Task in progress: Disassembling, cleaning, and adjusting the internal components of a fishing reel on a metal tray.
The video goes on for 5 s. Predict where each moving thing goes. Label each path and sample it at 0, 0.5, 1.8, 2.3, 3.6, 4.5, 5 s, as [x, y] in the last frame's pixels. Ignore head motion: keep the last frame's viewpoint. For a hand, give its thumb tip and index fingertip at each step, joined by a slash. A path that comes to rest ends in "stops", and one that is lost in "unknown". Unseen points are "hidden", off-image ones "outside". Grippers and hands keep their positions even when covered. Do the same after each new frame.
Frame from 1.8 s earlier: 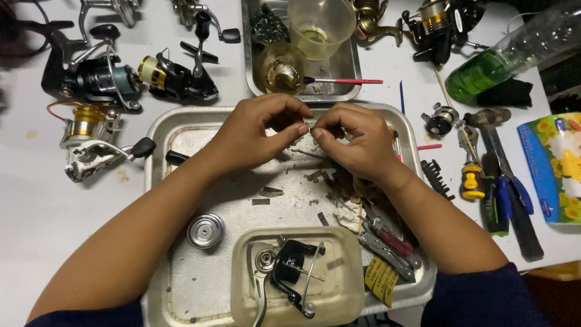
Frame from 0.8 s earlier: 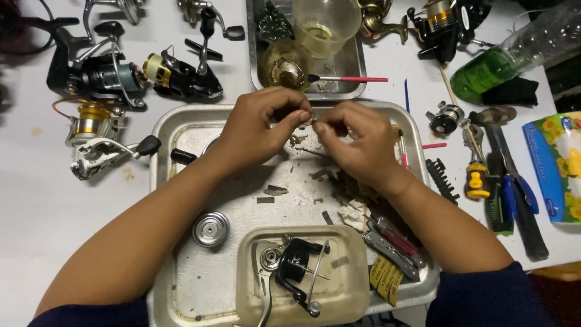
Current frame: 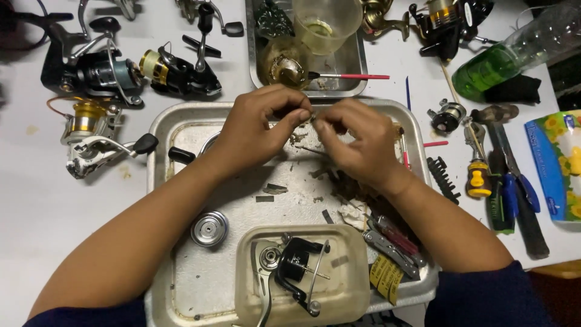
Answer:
left hand: [307, 114]/[311, 111] [307, 112]/[311, 108] [304, 113]/[309, 114] [304, 111]/[309, 105] [306, 116]/[309, 110] [310, 120]/[313, 116] [310, 124]/[315, 123]
right hand: [316, 122]/[317, 125] [319, 108]/[319, 112] [325, 113]/[324, 118] [323, 117]/[319, 118] [318, 121]/[316, 119] [321, 124]/[322, 119] [320, 124]/[321, 116]

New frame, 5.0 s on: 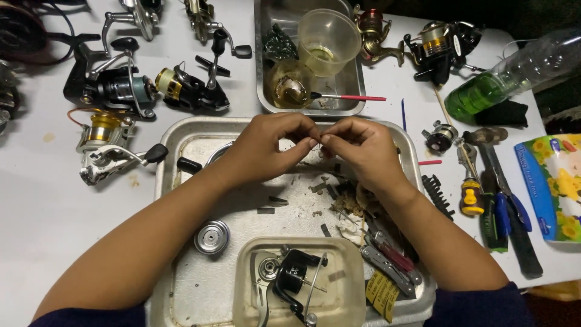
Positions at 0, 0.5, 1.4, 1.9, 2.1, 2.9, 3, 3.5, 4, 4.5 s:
left hand: [313, 139]/[317, 138] [308, 129]/[310, 124] [311, 137]/[314, 133] [312, 136]/[317, 135] [309, 134]/[314, 131] [309, 140]/[316, 135] [309, 138]/[317, 134] [309, 137]/[313, 132] [314, 145]/[315, 141] [307, 128]/[308, 125]
right hand: [321, 139]/[322, 131] [331, 133]/[322, 129] [321, 140]/[323, 140] [324, 139]/[326, 139] [322, 138]/[323, 136] [319, 141]/[321, 141] [318, 144]/[320, 143] [323, 137]/[325, 135] [324, 137]/[324, 136] [325, 130]/[325, 128]

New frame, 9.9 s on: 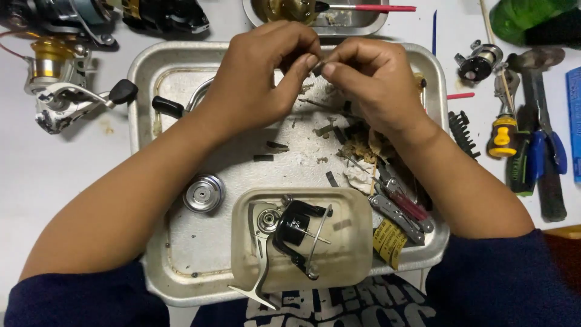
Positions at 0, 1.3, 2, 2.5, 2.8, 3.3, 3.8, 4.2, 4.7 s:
right hand: [322, 69]/[325, 69] [322, 58]/[324, 63] [320, 57]/[319, 60] [327, 57]/[327, 60] [330, 59]/[330, 64] [328, 63]/[326, 67] stops

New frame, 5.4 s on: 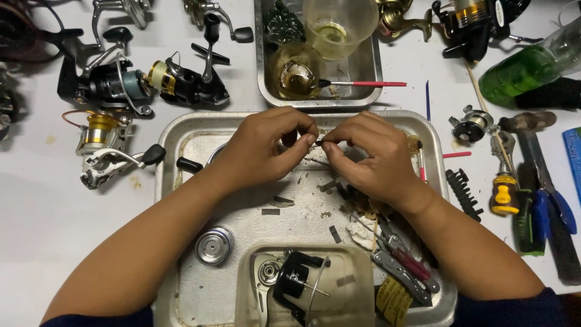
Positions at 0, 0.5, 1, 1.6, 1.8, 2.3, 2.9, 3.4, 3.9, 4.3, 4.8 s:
small dark reel part: [319, 143] [318, 144] [318, 144] [318, 144] [317, 142] [318, 138] [319, 142] [323, 130] [318, 138] [320, 134] [318, 138]
left hand: [313, 137]/[316, 136] [313, 138]/[316, 136] [310, 139]/[316, 136] [310, 138]/[322, 131] [310, 136]/[320, 128] [309, 134]/[317, 128] [310, 138]/[317, 132] [302, 126]/[304, 123] [308, 137]/[311, 134] stops
right hand: [326, 137]/[325, 142] [324, 138]/[324, 142] [325, 137]/[323, 142] [324, 140]/[323, 142] [324, 140]/[324, 143] [322, 138]/[326, 141] [324, 141]/[323, 142] [327, 132]/[328, 128] [321, 139]/[324, 136] [325, 134]/[326, 134] [321, 139]/[325, 139]

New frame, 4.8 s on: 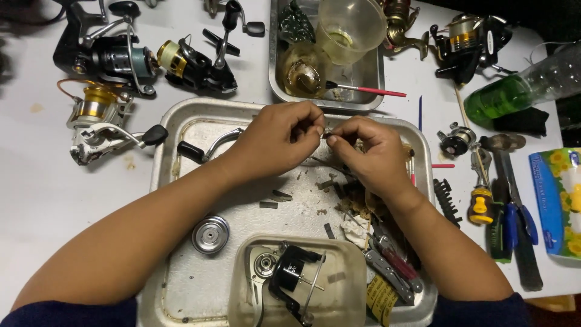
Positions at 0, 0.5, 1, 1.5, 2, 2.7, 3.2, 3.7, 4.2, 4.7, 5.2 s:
small dark reel part: [327, 135] [328, 136] [331, 133] [331, 132] [330, 132] [329, 134] [331, 132] [337, 130] [336, 131] stops
left hand: [318, 131]/[319, 133] [319, 132]/[321, 133] [324, 136]/[323, 135] [324, 135]/[321, 136] [322, 133]/[325, 132] [322, 135]/[323, 136] [322, 136]/[319, 137] [322, 128]/[326, 116] outside outside outside
right hand: [329, 137]/[332, 137] [331, 138]/[333, 137] [333, 135]/[337, 132] [336, 130]/[339, 132] [334, 134]/[333, 134] [334, 134]/[335, 137] [338, 131]/[341, 133] [342, 129]/[344, 134] [342, 132]/[341, 135] [337, 131]/[340, 130] [334, 135]/[335, 135]

